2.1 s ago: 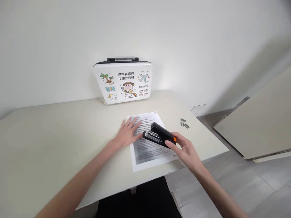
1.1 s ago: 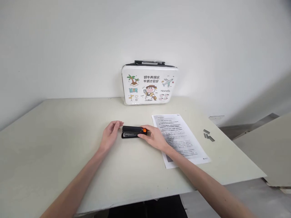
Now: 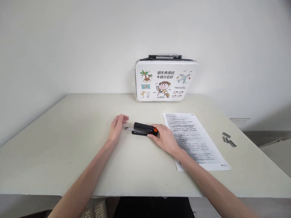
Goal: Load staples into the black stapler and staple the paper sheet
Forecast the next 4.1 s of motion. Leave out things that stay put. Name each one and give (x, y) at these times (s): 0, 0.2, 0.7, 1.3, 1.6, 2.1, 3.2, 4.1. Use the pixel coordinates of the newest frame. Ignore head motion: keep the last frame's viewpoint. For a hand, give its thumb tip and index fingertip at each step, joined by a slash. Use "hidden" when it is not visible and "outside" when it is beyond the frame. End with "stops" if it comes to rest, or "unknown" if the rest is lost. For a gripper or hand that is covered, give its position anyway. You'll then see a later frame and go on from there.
black stapler with orange button: (145, 129) (145, 128) (146, 128) (147, 127) (149, 125) (153, 123) (123, 113) (124, 109)
left hand: (121, 114)/(126, 118) (120, 114)/(127, 118) (125, 121)/(135, 121) (133, 122)/(138, 122) (134, 124)/(136, 122) (135, 124)/(134, 118) (121, 124)/(128, 120) (129, 121)/(134, 118)
right hand: (149, 134)/(149, 128) (151, 133)/(151, 129) (156, 132)/(148, 134) (157, 132)/(149, 134) (162, 130)/(153, 130) (160, 128)/(159, 124) (124, 115)/(127, 111) (187, 132)/(183, 126)

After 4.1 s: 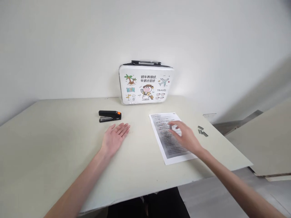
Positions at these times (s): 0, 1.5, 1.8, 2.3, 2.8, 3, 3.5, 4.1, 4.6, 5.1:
printed paper sheet: (172, 136) (172, 136) (172, 136) (172, 136) (172, 136) (172, 136) (174, 136) (168, 140) (133, 162) (113, 164)
left hand: (117, 126)/(122, 123) (123, 126)/(125, 125) (123, 126)/(125, 126) (124, 126)/(125, 126) (124, 127)/(126, 126) (124, 127)/(126, 127) (125, 127)/(126, 127) (140, 135)/(141, 137) (139, 147)/(138, 132) (122, 150)/(123, 133)
right hand: (171, 130)/(168, 125) (178, 152)/(175, 137) (178, 153)/(174, 138) (178, 153)/(172, 142) (178, 153)/(172, 142) (178, 153)/(173, 140) (181, 149)/(178, 136) (177, 150)/(172, 139) (153, 167)/(148, 152) (193, 131)/(202, 123)

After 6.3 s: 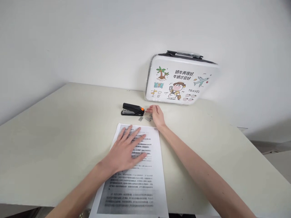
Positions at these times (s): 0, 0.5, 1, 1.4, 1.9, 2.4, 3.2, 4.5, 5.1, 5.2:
black stapler with orange button: (133, 110) (133, 110) (133, 110) (133, 108) (132, 105) (189, 150) (200, 165) stops
printed paper sheet: (134, 167) (133, 168) (147, 170) stops
bunch of staple strips: (146, 118) (153, 116) stops
silver staple strip: hidden hidden hidden hidden hidden hidden hidden (140, 115) (180, 157) (191, 172)
left hand: (146, 155)/(146, 136) (143, 147)/(145, 134) (135, 132)/(136, 125) (134, 107)/(132, 101) (134, 106)/(130, 104) (196, 156)/(188, 147) (199, 176)/(191, 166) (143, 118)/(138, 115) (181, 156)/(169, 164) (193, 171)/(178, 175)
right hand: (153, 105)/(150, 108) (176, 113)/(173, 115) (218, 165)/(207, 164) (226, 172)/(212, 169) (228, 172)/(213, 168) (234, 170)/(216, 166) (233, 169)/(212, 167) (214, 177)/(207, 164) stops

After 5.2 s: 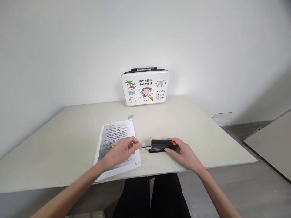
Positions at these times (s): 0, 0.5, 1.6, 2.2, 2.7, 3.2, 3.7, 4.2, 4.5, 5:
left hand: (141, 141)/(137, 148) (143, 145)/(139, 148) (145, 145)/(140, 152) (148, 143)/(142, 150) (150, 144)/(142, 152) (151, 146)/(141, 148) (134, 142)/(132, 143) (145, 150)/(143, 152) (147, 150)/(145, 153) (154, 149)/(150, 149)

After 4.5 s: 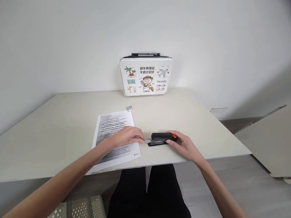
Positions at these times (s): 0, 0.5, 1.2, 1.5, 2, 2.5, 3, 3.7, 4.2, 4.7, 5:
black stapler with orange button: (163, 139) (163, 139) (163, 138) (163, 138) (163, 138) (163, 139) (158, 141) (157, 141) (157, 141) (157, 142) (158, 144)
printed paper sheet: (115, 139) (115, 139) (115, 139) (112, 144) (121, 177) (122, 183) (124, 190) (122, 192) (121, 194) stops
left hand: (147, 142)/(144, 144) (154, 141)/(149, 141) (140, 124)/(136, 124) (123, 115)/(118, 115) (137, 133)/(133, 131) (144, 155)/(148, 143) (149, 167)/(152, 149) unknown
right hand: (169, 140)/(166, 136) (168, 140)/(166, 135) (168, 139)/(165, 135) (168, 139)/(166, 135) (167, 140)/(166, 136) (166, 127)/(162, 129) (148, 123)/(149, 131) (146, 124)/(149, 132) (146, 126)/(148, 130) (146, 127)/(147, 130) (146, 128)/(146, 127)

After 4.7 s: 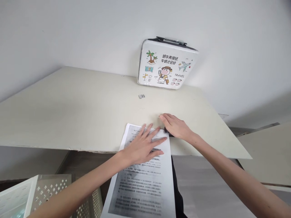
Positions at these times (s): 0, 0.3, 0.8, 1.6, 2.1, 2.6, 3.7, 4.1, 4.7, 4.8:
black stapler with orange button: (169, 132) (170, 134) (167, 132) (178, 129) (188, 124) (208, 123) (151, 110) stops
printed paper sheet: (143, 173) (143, 174) (142, 175) (142, 135) (167, 132) (204, 117) (223, 119) stops
right hand: (162, 116)/(159, 120) (161, 117)/(158, 117) (164, 116)/(160, 117) (182, 132)/(181, 128) (192, 127)/(190, 126) (213, 128)/(212, 127) (168, 108)/(164, 104) (172, 108)/(168, 105) (160, 108)/(155, 112) (157, 110)/(154, 111)

